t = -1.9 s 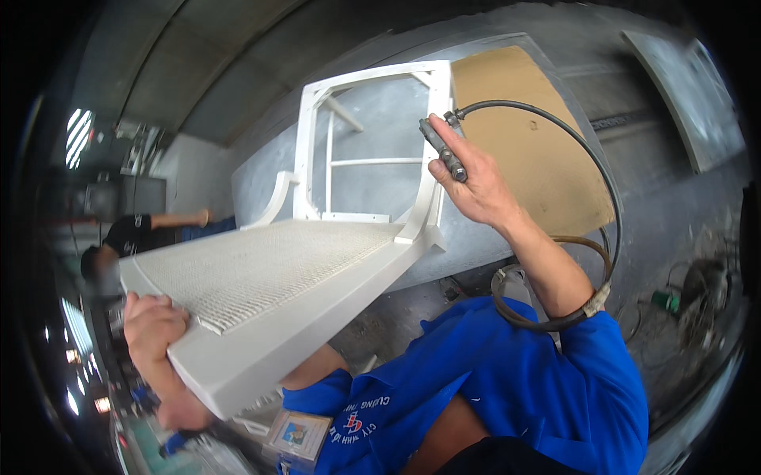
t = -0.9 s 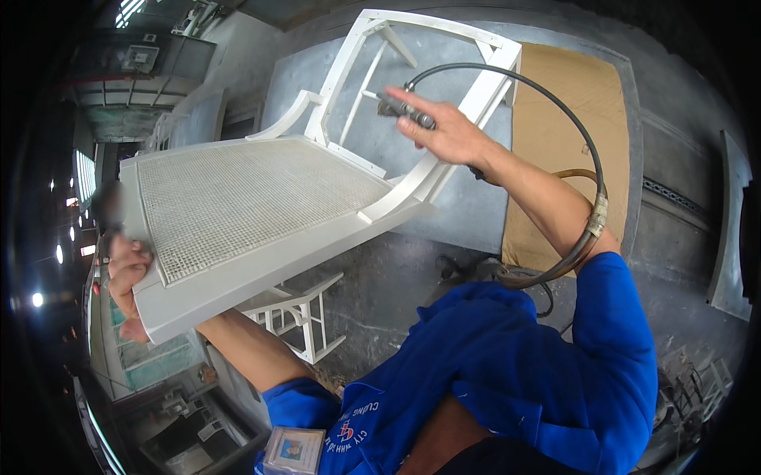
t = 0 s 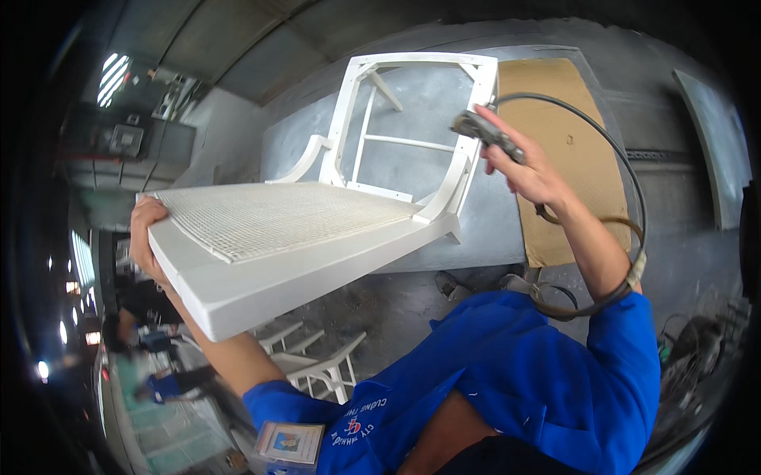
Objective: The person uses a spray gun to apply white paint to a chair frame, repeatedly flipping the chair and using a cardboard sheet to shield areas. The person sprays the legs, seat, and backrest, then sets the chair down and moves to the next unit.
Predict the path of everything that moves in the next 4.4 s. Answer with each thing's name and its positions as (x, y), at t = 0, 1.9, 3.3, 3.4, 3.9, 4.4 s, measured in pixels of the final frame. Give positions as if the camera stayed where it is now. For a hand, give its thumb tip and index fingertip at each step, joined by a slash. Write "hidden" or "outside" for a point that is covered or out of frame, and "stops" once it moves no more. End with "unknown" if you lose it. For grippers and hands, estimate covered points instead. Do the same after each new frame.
white wooden chair with cane backrest: (351, 202) (304, 248) (400, 181) (410, 196) (405, 234) (364, 139)
metal spray gun with hoses: (487, 133) (320, 184) (366, 267) (414, 305) hidden hidden
left hand: (154, 245)/(160, 211) (223, 241)/(247, 124) outside outside (265, 175)/(185, 54) (365, 235)/(340, 207)
right hand: (487, 147)/(475, 105) (309, 196)/(318, 164) (352, 284)/(363, 246) (396, 321)/(412, 287) (479, 427)/(517, 398) (571, 315)/(592, 286)

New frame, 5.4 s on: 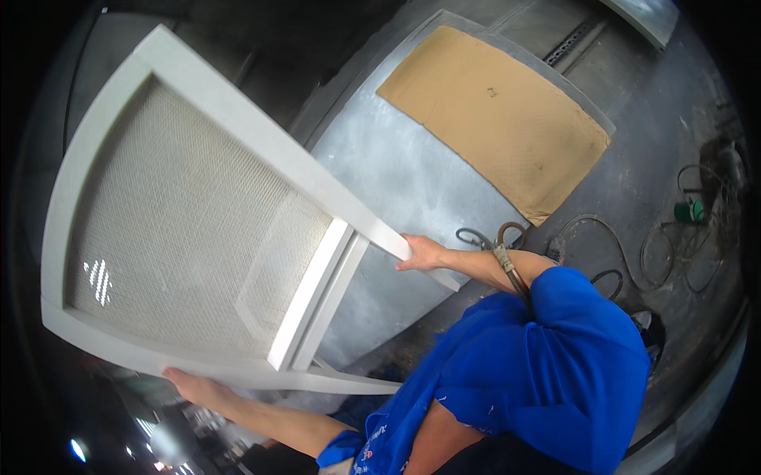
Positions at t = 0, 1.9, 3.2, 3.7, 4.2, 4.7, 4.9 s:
white wooden chair with cane backrest: (268, 255) (536, 146) (521, 118) (558, 92) (587, 135) stops
metal spray gun with hoses: hidden hidden hidden (643, 86) (679, 163) (692, 163) (690, 121)
left hand: (163, 370)/(171, 358) (380, 121)/(372, 138) (461, 188)/(450, 187) (699, 166)/(686, 144) unknown
right hand: (397, 271)/(395, 241) (662, 136)/(644, 117) (566, 50)/(571, 60) (585, 16)/(583, 22) (685, 198)/(675, 172) (692, 172)/(693, 163) (691, 137)/(687, 125)

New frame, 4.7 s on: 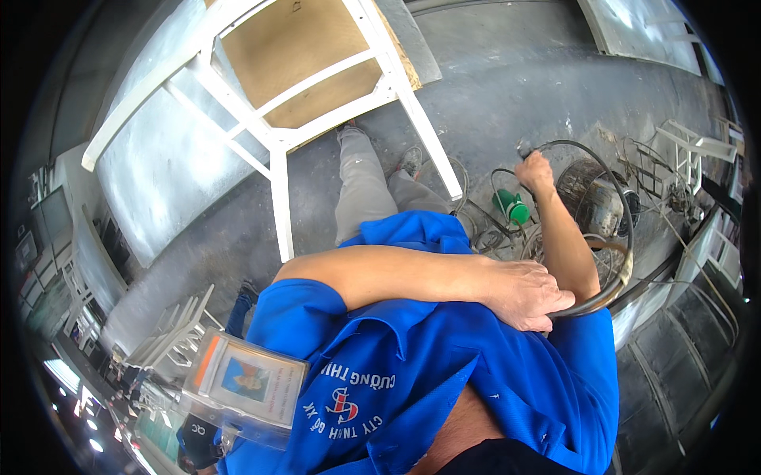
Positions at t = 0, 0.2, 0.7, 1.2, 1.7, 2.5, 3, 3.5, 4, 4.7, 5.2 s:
white wooden chair with cane backrest: (285, 59) (285, 59) (285, 59) (285, 59) (285, 59) (285, 59) (285, 59) (281, 22) stops
metal spray gun with hoses: (528, 158) (539, 112) (528, 150) (554, 185) (537, 186) (539, 139) hidden hidden hidden outside outside
small white scrap: hidden hidden (345, 157) (333, 138) (321, 121) (301, 95) stops
left hand: (541, 326)/(544, 305) (524, 317)/(535, 299) (348, 159)/(346, 154) (336, 137)/(337, 140) (305, 115)/(303, 117) (327, 139)/(320, 129) (114, 209)/(109, 200) (102, 112)/(109, 102) (114, 96)/(123, 84) (106, 99)/(104, 93) (108, 98)/(106, 93)
right hand: (526, 167)/(536, 160) (536, 131)/(542, 117) (527, 176)/(568, 124) (553, 206)/(577, 166) (533, 210)/(559, 177) (555, 164)/(569, 138) outside unknown

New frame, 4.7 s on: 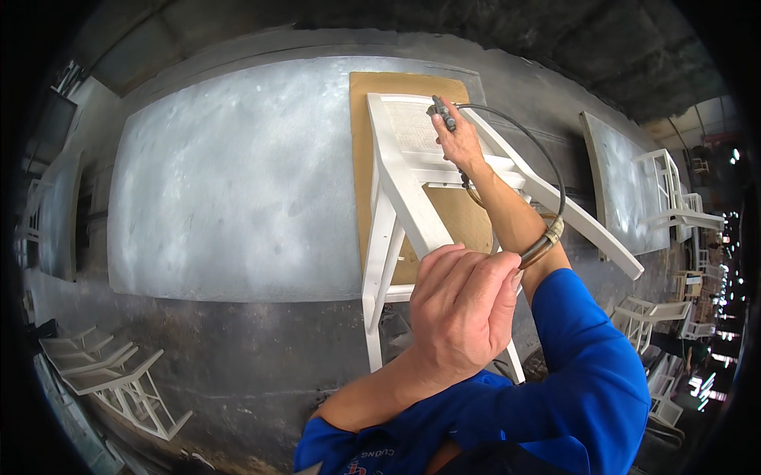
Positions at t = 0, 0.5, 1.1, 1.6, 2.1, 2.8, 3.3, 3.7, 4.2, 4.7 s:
white wooden chair with cane backrest: (434, 196) (434, 196) (434, 196) (434, 196) (434, 196) (442, 191) (445, 202) stops
metal spray gun with hoses: (442, 114) (492, 125) (461, 119) (453, 113) (510, 181) (556, 328) (571, 304) (573, 305) (595, 300) (570, 319)
left hand: (510, 267)/(513, 259) (515, 272)/(517, 264) (518, 278)/(516, 269) (515, 273)/(516, 266) (499, 259)/(502, 250) (448, 197)/(451, 186) (459, 192)/(462, 176) (461, 191)/(464, 176) (457, 188)/(461, 173) (441, 180)/(445, 166)
right hand: (431, 115)/(441, 96) (482, 119)/(494, 112) (449, 116)/(459, 105) (442, 112)/(454, 100) (500, 192)/(515, 156) (549, 342)/(561, 293) (562, 319)/(573, 274) (565, 322)/(573, 276) (588, 306)/(604, 272) (565, 338)/(570, 290)

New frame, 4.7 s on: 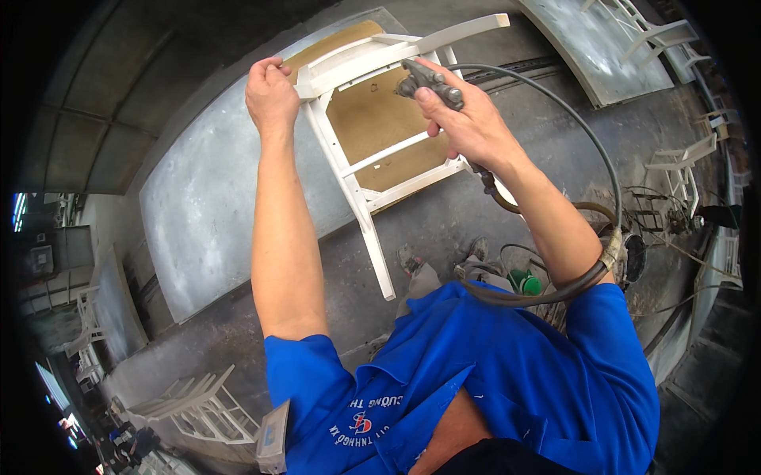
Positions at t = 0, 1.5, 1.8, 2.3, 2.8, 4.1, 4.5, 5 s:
white wooden chair with cane backrest: (380, 104) (377, 131) (377, 129) (375, 123) (378, 126) (384, 114) (391, 99) (389, 113)
metal spray gun with hoses: (428, 83) (561, 133) (559, 133) (566, 73) (571, 141) (617, 160) (608, 147) (566, 237)
left hand: (270, 68)/(279, 62) (200, 140)/(186, 142) (203, 139)/(188, 142) (208, 137)/(194, 138) (204, 135)/(194, 136) (230, 112)/(218, 113) (259, 92)/(243, 93) (287, 74)/(278, 72)
right hand: (415, 92)/(419, 66) (562, 134)/(545, 120) (561, 134)/(544, 121) (569, 76)/(551, 55) (573, 142)/(558, 128) (619, 175)/(606, 142) (602, 169)/(597, 124) (555, 247)/(562, 206)

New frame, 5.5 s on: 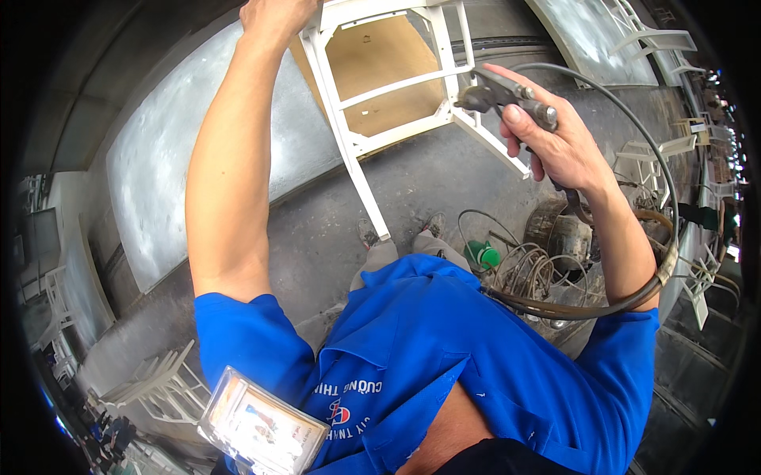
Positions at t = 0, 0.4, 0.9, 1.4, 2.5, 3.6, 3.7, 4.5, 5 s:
white wooden chair with cane backrest: (380, 53) (377, 53) (368, 61) (367, 65) (408, 68) (417, 85) (413, 88) (335, 69) (335, 69)
metal spray gun with hoses: (505, 97) (522, 81) (447, 148) (397, 229) (429, 173) (450, 200) (452, 202) (341, 171) (310, 130)
left hand: outside outside outside outside outside outside outside (229, 273)/(228, 281) (223, 208)/(227, 208)
right hand: (505, 106)/(485, 73) (510, 84)/(507, 63) (438, 175)/(440, 109) (388, 253)/(382, 201) (420, 180)/(426, 155) (437, 206)/(448, 180) (442, 206)/(455, 180) (325, 174)/(348, 155) (294, 135)/(320, 105)

